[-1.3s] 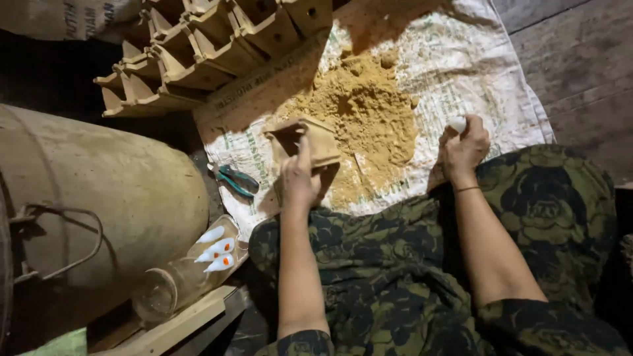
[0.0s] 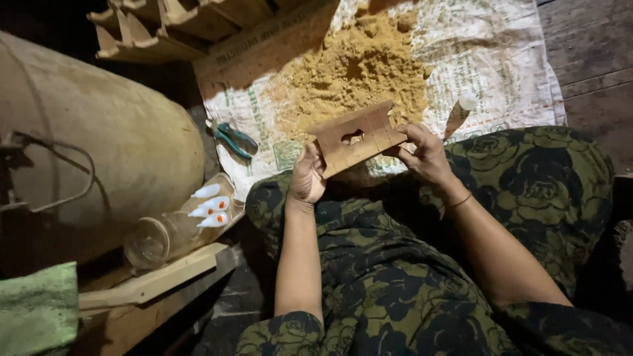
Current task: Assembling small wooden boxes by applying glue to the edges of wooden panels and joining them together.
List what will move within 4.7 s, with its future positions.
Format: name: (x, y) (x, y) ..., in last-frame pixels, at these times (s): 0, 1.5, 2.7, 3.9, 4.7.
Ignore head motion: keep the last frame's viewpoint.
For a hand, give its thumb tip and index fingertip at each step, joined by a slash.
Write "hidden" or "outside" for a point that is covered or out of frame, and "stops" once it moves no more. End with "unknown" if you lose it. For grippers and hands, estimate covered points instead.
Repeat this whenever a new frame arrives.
small wooden box with cut-out holes: (354, 138) (320, 115) (328, 108) (340, 123) (340, 124)
left hand: (327, 135)/(321, 141) (364, 153)/(335, 141) (336, 128)/(330, 112) (365, 149)/(291, 109) (365, 151)/(290, 108)
right hand: (386, 150)/(391, 133) (415, 132)/(413, 123) (409, 135)/(408, 121) (407, 125)/(408, 114) (406, 127)/(408, 114)

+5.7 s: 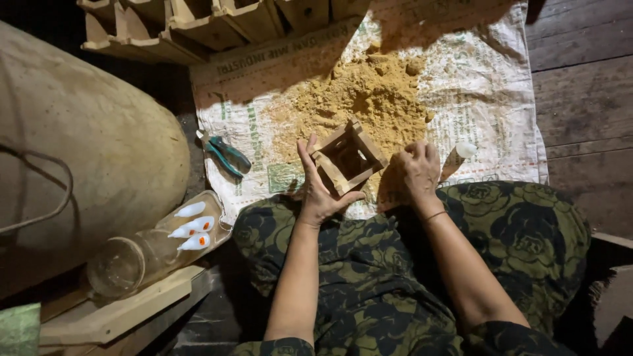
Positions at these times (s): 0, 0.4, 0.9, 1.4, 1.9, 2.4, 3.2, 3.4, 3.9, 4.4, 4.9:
right hand: (397, 158)/(402, 160) (402, 145)/(403, 148) (386, 154)/(387, 154) (383, 154)/(384, 154) (384, 153)/(385, 155) (384, 153)/(385, 155) (384, 153)/(385, 155) (385, 153)/(384, 154) (385, 154)/(386, 155) (421, 149)/(422, 150) (402, 160)/(402, 157)

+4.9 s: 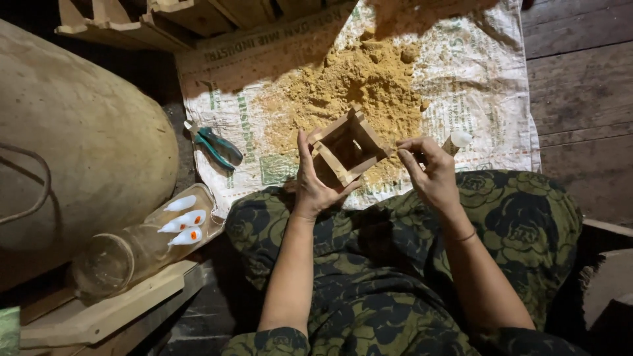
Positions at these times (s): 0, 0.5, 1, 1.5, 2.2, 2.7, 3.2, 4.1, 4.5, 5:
left hand: (361, 184)/(300, 128) (351, 176)/(302, 132) (352, 174)/(303, 124) (349, 179)/(315, 123) (358, 171)/(314, 123) (357, 166)/(319, 125) (358, 167)/(318, 119) (350, 168)/(316, 119) (352, 175)/(318, 116) (355, 174)/(317, 115)
right hand: (398, 150)/(399, 147) (392, 150)/(390, 148) (377, 162)/(386, 150) (393, 165)/(388, 147) (400, 165)/(387, 156) (404, 164)/(395, 165) (391, 172)/(379, 175) (392, 115)/(392, 113) (376, 117)/(377, 118) (373, 117)/(377, 112)

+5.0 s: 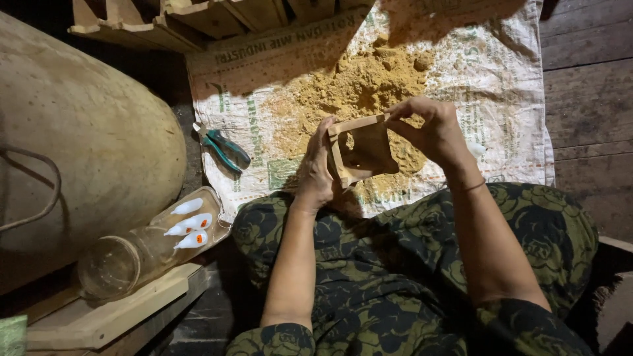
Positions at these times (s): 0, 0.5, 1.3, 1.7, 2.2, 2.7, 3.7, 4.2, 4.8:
small wooden box with cut-out holes: (362, 149) (368, 165) (372, 164) (380, 169) (376, 164) (378, 163) (385, 159) (378, 162) (380, 160)
left hand: (365, 182)/(328, 121) (367, 205)/(337, 130) (366, 199)/(338, 134) (378, 201)/(351, 136) (378, 188)/(358, 126) (380, 187)/(360, 125) (350, 186)/(355, 123) (377, 188)/(359, 124) (377, 188)/(357, 122)
right hand: (386, 125)/(390, 121) (400, 139)/(397, 129) (403, 140)/(407, 135) (419, 134)/(417, 136) (379, 136)/(377, 137) (370, 131)/(374, 125) (414, 144)/(414, 143) (378, 137)/(377, 137) (367, 130)/(373, 128)

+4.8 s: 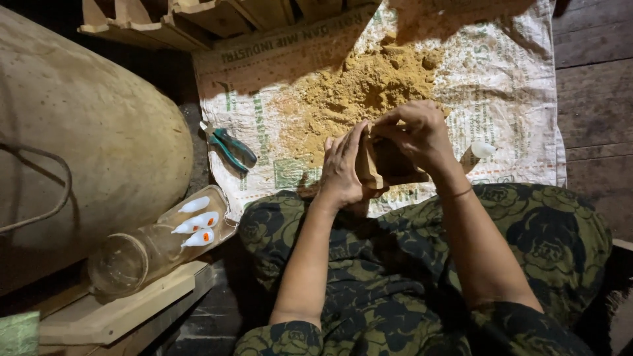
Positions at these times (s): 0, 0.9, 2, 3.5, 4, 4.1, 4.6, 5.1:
small wooden box with cut-out holes: (387, 160) (388, 159) (368, 141) (365, 137) (366, 142) (369, 141) stops
left hand: (383, 188)/(364, 122) (382, 187)/(359, 125) (370, 167)/(336, 119) (378, 153)/(330, 117) (374, 162)/(337, 108) (377, 175)/(339, 112) (377, 171)/(342, 117) (372, 169)/(341, 117)
right hand: (374, 130)/(380, 127) (390, 111)/(391, 104) (427, 138)/(426, 144) (425, 166)/(421, 157) (432, 145)/(432, 150) (408, 154)/(410, 157) (367, 168)/(360, 173) (375, 177)/(357, 172)

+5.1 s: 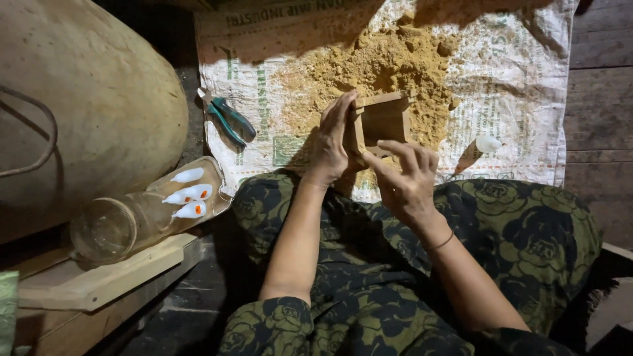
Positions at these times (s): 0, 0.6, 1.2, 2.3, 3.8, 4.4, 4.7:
white glue bottle: (488, 144) (488, 144) (488, 144) (440, 167) (430, 173) stops
left hand: (375, 154)/(350, 95) (376, 155)/(345, 97) (365, 144)/(342, 89) (364, 150)/(340, 96) (377, 157)/(347, 97) stops
right hand: (380, 161)/(363, 155) (377, 165)/(361, 156) (481, 168)/(523, 159) (434, 169)/(445, 155) (429, 170)/(430, 164) stops

